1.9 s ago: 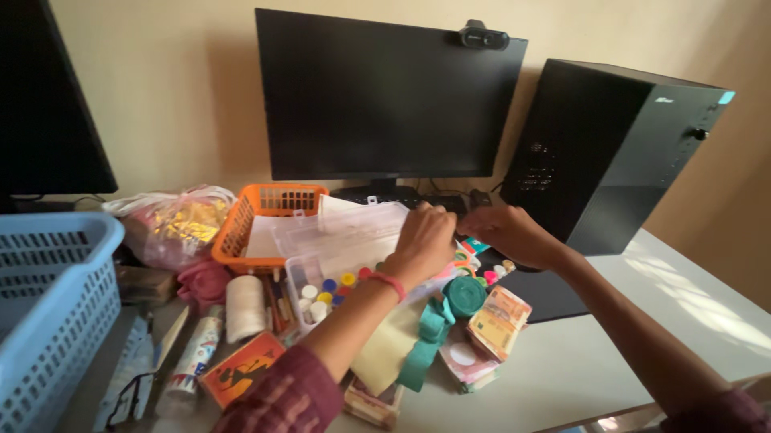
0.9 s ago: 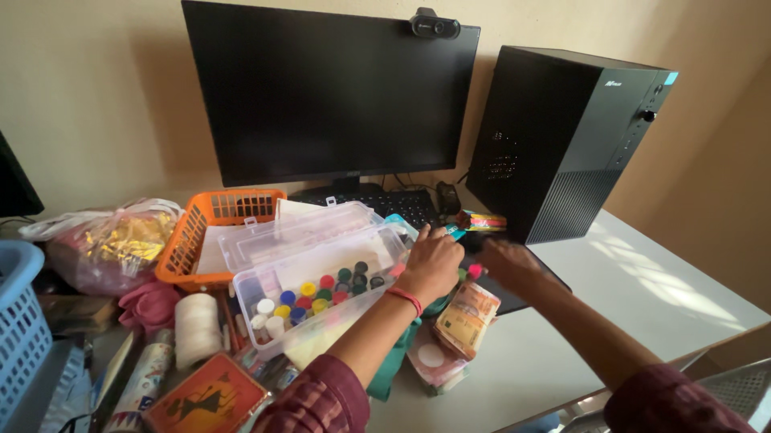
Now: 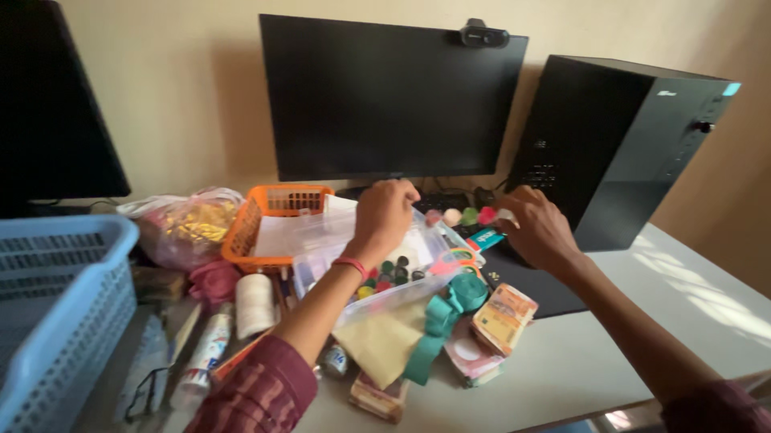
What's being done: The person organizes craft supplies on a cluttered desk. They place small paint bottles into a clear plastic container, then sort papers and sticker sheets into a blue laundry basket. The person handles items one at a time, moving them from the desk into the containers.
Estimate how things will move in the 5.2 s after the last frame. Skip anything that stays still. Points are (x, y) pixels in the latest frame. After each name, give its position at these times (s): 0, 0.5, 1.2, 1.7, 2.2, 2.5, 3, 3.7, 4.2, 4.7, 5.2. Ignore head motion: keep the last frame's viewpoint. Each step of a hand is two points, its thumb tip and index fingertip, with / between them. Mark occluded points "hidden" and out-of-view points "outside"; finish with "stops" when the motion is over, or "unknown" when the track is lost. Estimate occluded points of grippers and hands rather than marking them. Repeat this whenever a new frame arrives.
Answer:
clear plastic box with hinged lid: (376, 267) (376, 267) (376, 267) (376, 267) (376, 267) (376, 267) (376, 267) (376, 267) (376, 267) (370, 271) (327, 240)
strip of paint pots with pink, green and peach lids: (470, 216) (369, 268) (364, 268) (366, 278) (364, 276) (362, 278) (360, 282) (362, 291) (284, 243) stops
left hand: (405, 196)/(415, 196) (356, 214)/(362, 226) (346, 257)/(351, 259) (346, 273)/(350, 274) (341, 271)/(348, 271) (347, 272)/(353, 269) (347, 274)/(350, 274) (343, 278)/(355, 276) (341, 310)/(358, 276) (384, 322)/(382, 302) (343, 253)/(353, 250)
right hand: (500, 223)/(495, 210) (404, 272)/(396, 256) (382, 272)/(384, 262) (390, 277)/(383, 270) (385, 282)/(374, 261) (377, 292)/(367, 285) (379, 302)/(368, 297) (391, 289)/(382, 274) (389, 292)/(379, 275) (398, 261)/(390, 254) (389, 254)/(382, 229)

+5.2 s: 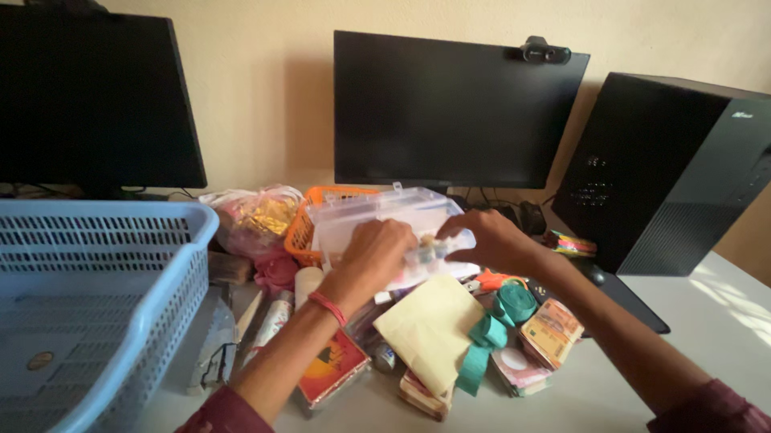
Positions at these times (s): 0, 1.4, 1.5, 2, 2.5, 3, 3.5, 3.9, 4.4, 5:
clear plastic box with hinged lid: (388, 241) (352, 237) stops
small paint pots with dark lids: hidden hidden hidden hidden hidden hidden (540, 312) (528, 301) (526, 290) (447, 218)
green crepe streamer roll: (513, 303) (515, 301) (518, 300) (579, 264) (600, 312) (605, 340) (617, 303) stops
bundle of orange banknotes: (552, 332) (552, 332) (552, 332) (552, 332) (552, 332) (581, 334) (595, 345) stops
left hand: (399, 255)/(408, 252) (482, 272)/(488, 268) (498, 295)/(497, 272) (496, 300)/(492, 288) (534, 327)/(530, 314) (574, 382)/(566, 360) (543, 333)/(533, 333) (520, 291)/(514, 290) (517, 291)/(514, 292) (452, 225)/(444, 215)
right hand: (445, 258)/(438, 234) (514, 318)/(519, 283) (520, 319)/(522, 286) (590, 275)/(601, 244) (607, 310)/(586, 280) (563, 339)/(542, 323) (592, 325)/(573, 328) (532, 324)/(519, 301) (529, 301)/(524, 288) (456, 225)/(456, 217)

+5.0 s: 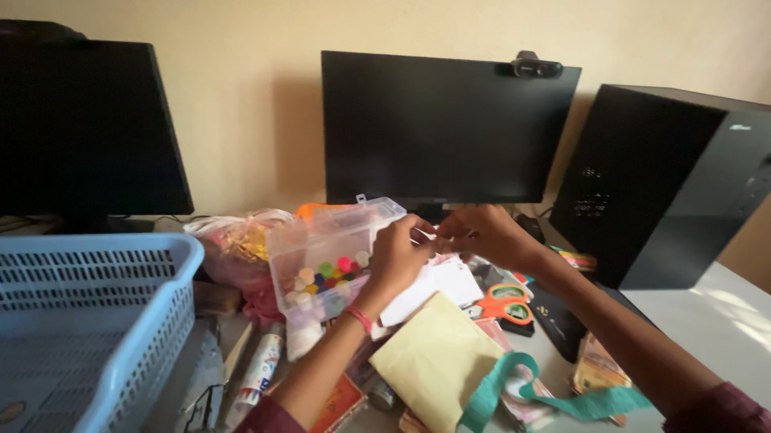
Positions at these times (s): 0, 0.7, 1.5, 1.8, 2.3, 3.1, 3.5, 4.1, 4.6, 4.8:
small paint pots with dark lids: (434, 238) (387, 250) (386, 259) stops
small paint pots with green lid: hidden hidden hidden hidden hidden hidden (526, 295) (511, 279) (474, 244) (434, 234)
orange-handled scissors: (504, 304) (504, 304) (504, 304) (504, 304) (517, 282) (505, 284) (489, 266) (499, 297) (494, 300) (494, 300)
left hand: (440, 244)/(430, 235) (376, 253)/(377, 247) (397, 235)/(401, 231) (472, 256)/(472, 252) (493, 292)/(508, 278) (485, 287)/(492, 276) (480, 279)/(480, 269) (479, 283)/(485, 281) (462, 247)/(468, 241) (418, 228)/(422, 223)
right hand: (443, 245)/(443, 236) (409, 254)/(400, 259) (417, 233)/(407, 226) (494, 258)/(492, 257) (541, 302)/(535, 299) (518, 303)/(527, 283) (532, 298)/(526, 288) (518, 289)/(511, 272) (486, 253)/(479, 226) (446, 239)/(446, 224)

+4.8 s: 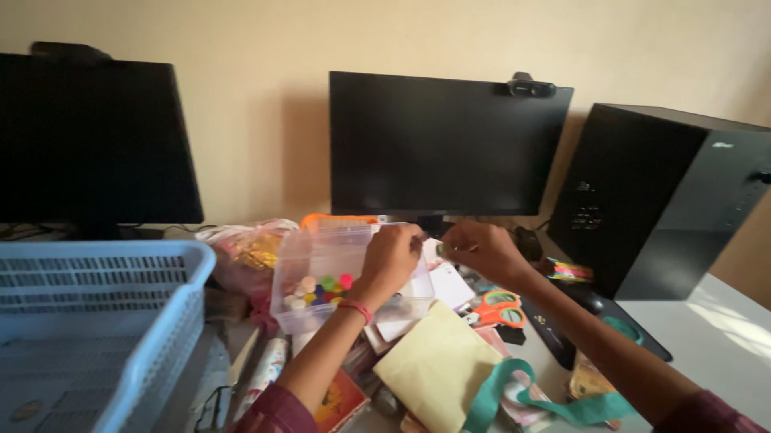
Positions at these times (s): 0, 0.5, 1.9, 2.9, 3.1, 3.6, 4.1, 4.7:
clear plastic box with hinged lid: (340, 277) (340, 277) (363, 266) (451, 281) (455, 280) (452, 291) (517, 260) (683, 276)
small paint pots with green lid: (435, 248) (395, 282) (498, 329) stops
left hand: (419, 242)/(423, 237) (376, 257)/(383, 251) (302, 252)/(299, 263) (389, 254)/(392, 255) (393, 255)/(395, 255) (394, 256)/(398, 260) (447, 230)/(452, 233) (628, 293)/(612, 265)
right hand: (446, 253)/(446, 239) (404, 298)/(400, 284) (423, 243)/(434, 221) (512, 265)/(509, 254) (517, 265)/(514, 254) (529, 287)/(520, 288) (591, 254)/(581, 254) (756, 249)/(764, 250)

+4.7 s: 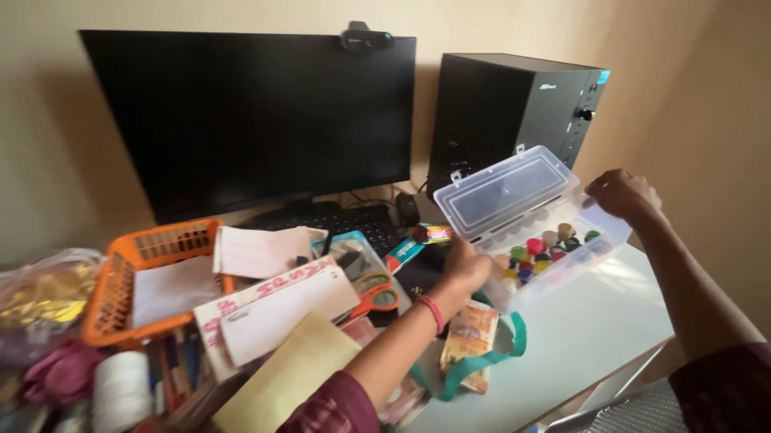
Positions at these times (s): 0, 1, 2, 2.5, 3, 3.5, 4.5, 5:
clear plastic box with hinged lid: (530, 229) (542, 259) stops
stack of envelopes and purple sticker sheet: (279, 314) (279, 314) (264, 312) (258, 318) (253, 320) (321, 279) (423, 261) (407, 270)
left hand: (487, 253)/(473, 226) (516, 270)/(502, 253) (361, 268)/(365, 263) (218, 289)/(227, 279) (227, 331)/(215, 331) (249, 297)/(253, 278) (243, 294)/(255, 284) (232, 282)/(233, 265)
right hand: (588, 191)/(594, 191) (587, 243)/(590, 229) (366, 278)/(371, 264) (278, 328)/(268, 274) (285, 337)/(270, 270) (330, 271)/(342, 242) (436, 236)/(450, 226) (415, 254)/(417, 233)

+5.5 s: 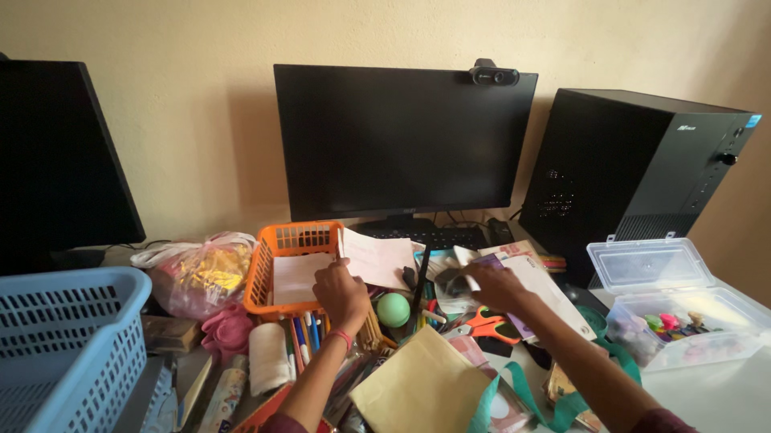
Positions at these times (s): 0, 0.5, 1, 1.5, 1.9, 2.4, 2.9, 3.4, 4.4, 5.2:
green crepe streamer roll: (590, 322) (590, 322) (590, 322) (590, 322) (590, 322) (618, 358) (611, 355) (570, 397) stops
folded pale pink paper: (378, 259) (378, 216) (427, 234) (449, 255) (475, 234) (528, 268) (544, 233) (503, 260) (475, 273) (337, 254)
small white paper pad: (467, 262) (488, 240) (485, 289) (485, 289) (485, 289) (485, 289) (485, 289) (485, 289) hidden hidden
left hand: (354, 276)/(347, 261) (374, 241)/(366, 218) (390, 254)/(388, 229) (410, 266)/(417, 251) (431, 281)/(422, 262) (496, 376)/(501, 358) (565, 289)/(563, 284) (510, 331)/(506, 315) (449, 281)/(436, 262) (298, 255)/(294, 218)
right hand: (467, 294)/(458, 269) (513, 250)/(507, 234) (489, 235)/(480, 237) (474, 261)/(480, 246) (507, 241)/(514, 217) (555, 275)/(555, 257) (569, 255)/(573, 240) (523, 291)/(522, 272) (506, 272)/(505, 255) (368, 253)/(379, 212)

